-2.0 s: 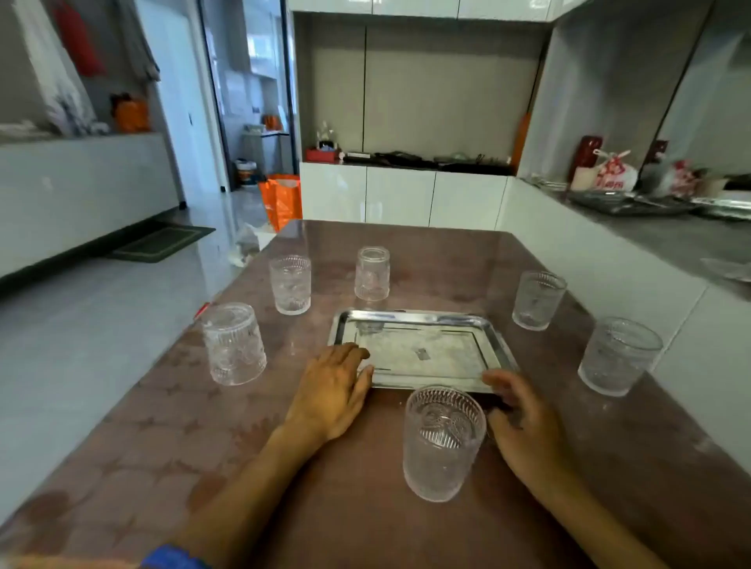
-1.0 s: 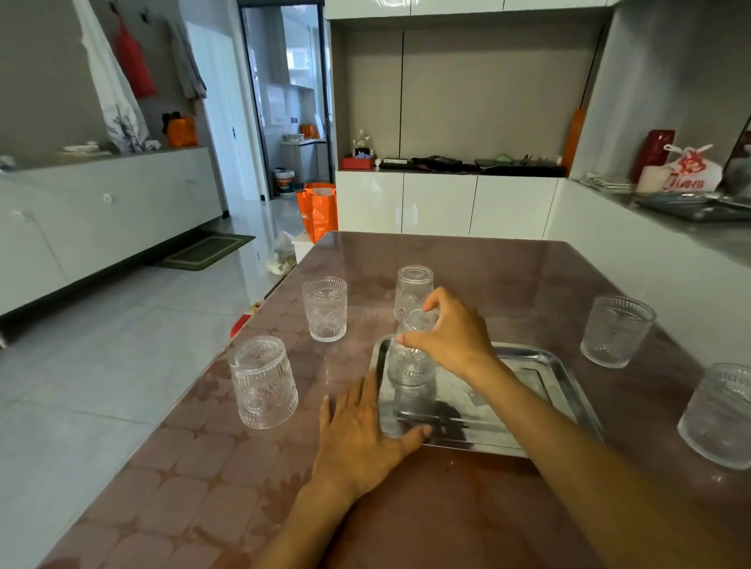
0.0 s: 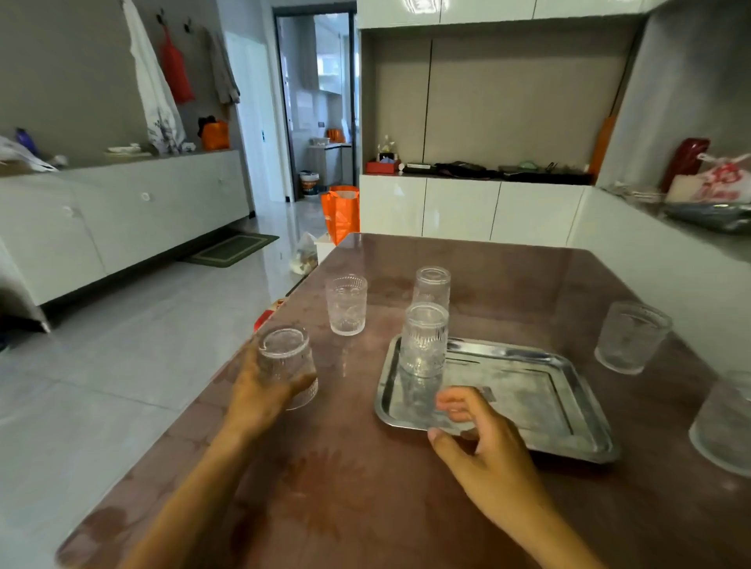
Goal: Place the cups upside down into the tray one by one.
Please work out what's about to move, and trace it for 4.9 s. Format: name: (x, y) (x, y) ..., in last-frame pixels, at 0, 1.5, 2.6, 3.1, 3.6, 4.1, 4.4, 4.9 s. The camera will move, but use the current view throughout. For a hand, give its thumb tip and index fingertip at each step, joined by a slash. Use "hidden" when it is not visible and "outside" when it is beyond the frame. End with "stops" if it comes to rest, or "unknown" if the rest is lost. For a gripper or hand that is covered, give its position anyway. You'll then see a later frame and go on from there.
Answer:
clear ribbed glass cup: (287, 367) (475, 345) stops
clear ribbed glass cup: (728, 425) (728, 425) (688, 375) (577, 323) (527, 355) stops
left hand: (317, 379)/(278, 338) (441, 416)/(398, 364) (445, 415)/(404, 359) (440, 413)/(399, 358) (439, 414)/(398, 357) (445, 415)/(406, 361) (446, 415)/(409, 361) (442, 412)/(404, 356)
right hand: (427, 432)/(432, 404) (453, 353)/(483, 324) (645, 407)/(688, 358) (562, 307)/(611, 268) (514, 354)/(537, 318) (556, 348)/(603, 296) (615, 355)/(694, 338) (603, 338)/(637, 324)

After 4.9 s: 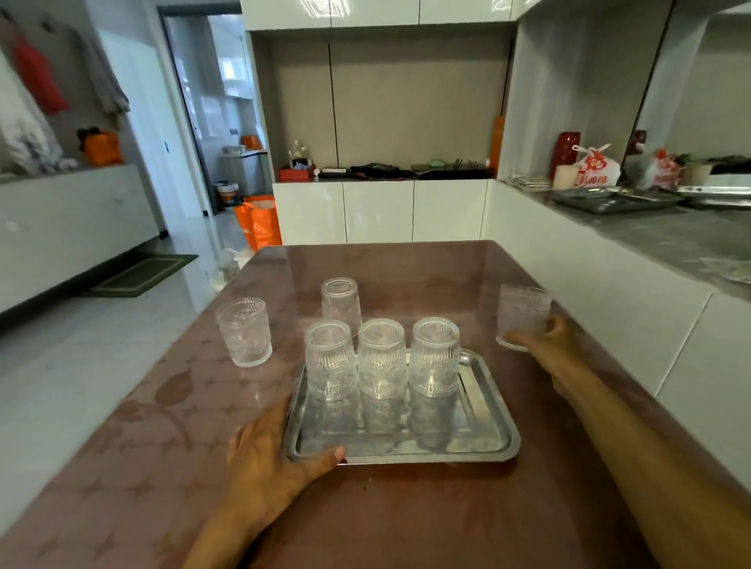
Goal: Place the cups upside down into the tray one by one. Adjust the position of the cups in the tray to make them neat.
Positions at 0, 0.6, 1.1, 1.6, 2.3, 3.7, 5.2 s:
clear ribbed glass cup: (522, 318) (347, 368) (316, 409) (324, 406) stops
clear ribbed glass cup: (245, 332) (245, 332) (245, 332) (245, 332) (244, 332) (391, 403) (386, 403)
clear ribbed glass cup: (341, 304) (341, 304) (341, 304) (341, 304) (341, 304) (341, 304) (342, 265)
left hand: (345, 443)/(307, 384) (345, 454)/(296, 387) (344, 456)/(297, 380) (288, 410)/(264, 379) (278, 339)/(239, 334) (418, 414)/(405, 350) (364, 271)/(337, 222)
right hand: (502, 331)/(531, 313) (335, 362)/(374, 299) (292, 413)/(308, 373) (333, 453)/(344, 410) (346, 442)/(351, 418) (458, 397)/(457, 374) (425, 398)/(435, 371)

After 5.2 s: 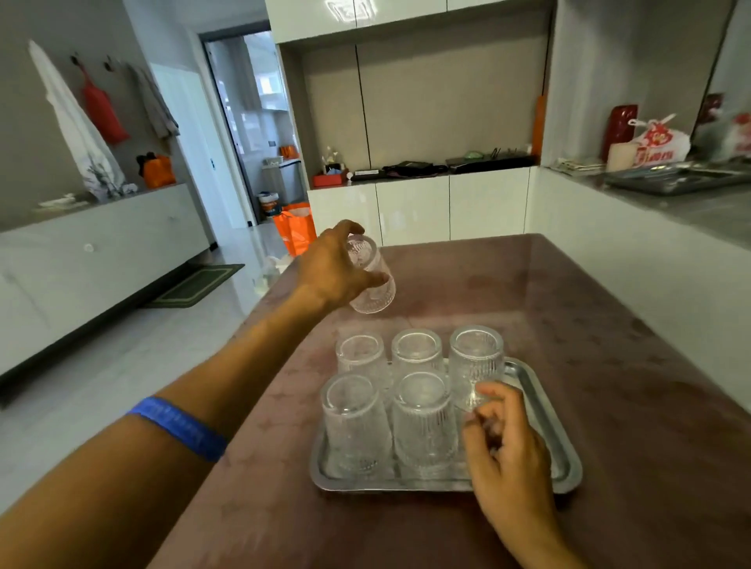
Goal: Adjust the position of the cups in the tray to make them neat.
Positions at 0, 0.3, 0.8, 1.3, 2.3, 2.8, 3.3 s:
clear ribbed glass cup: (364, 361) (364, 361) (364, 361) (364, 361) (358, 361) (343, 366) (351, 362)
clear ribbed glass cup: (476, 365) (476, 365) (476, 365) (476, 365) (472, 352) (460, 365) hidden
clear ribbed glass cup: (367, 275) (435, 339) (511, 399) (489, 429) (487, 419) stops
left hand: (391, 279)/(362, 229) (470, 367)/(449, 259) (372, 402)/(362, 364) (336, 473)/(338, 415) (335, 459)/(342, 366) (324, 431)/(353, 342) (330, 417)/(345, 347)
right hand: (465, 419)/(473, 390) (411, 401)/(474, 311) (487, 413)/(517, 352) (483, 449)/(491, 377) (512, 471)/(485, 358) (423, 411)/(400, 323) (416, 414)/(400, 337)

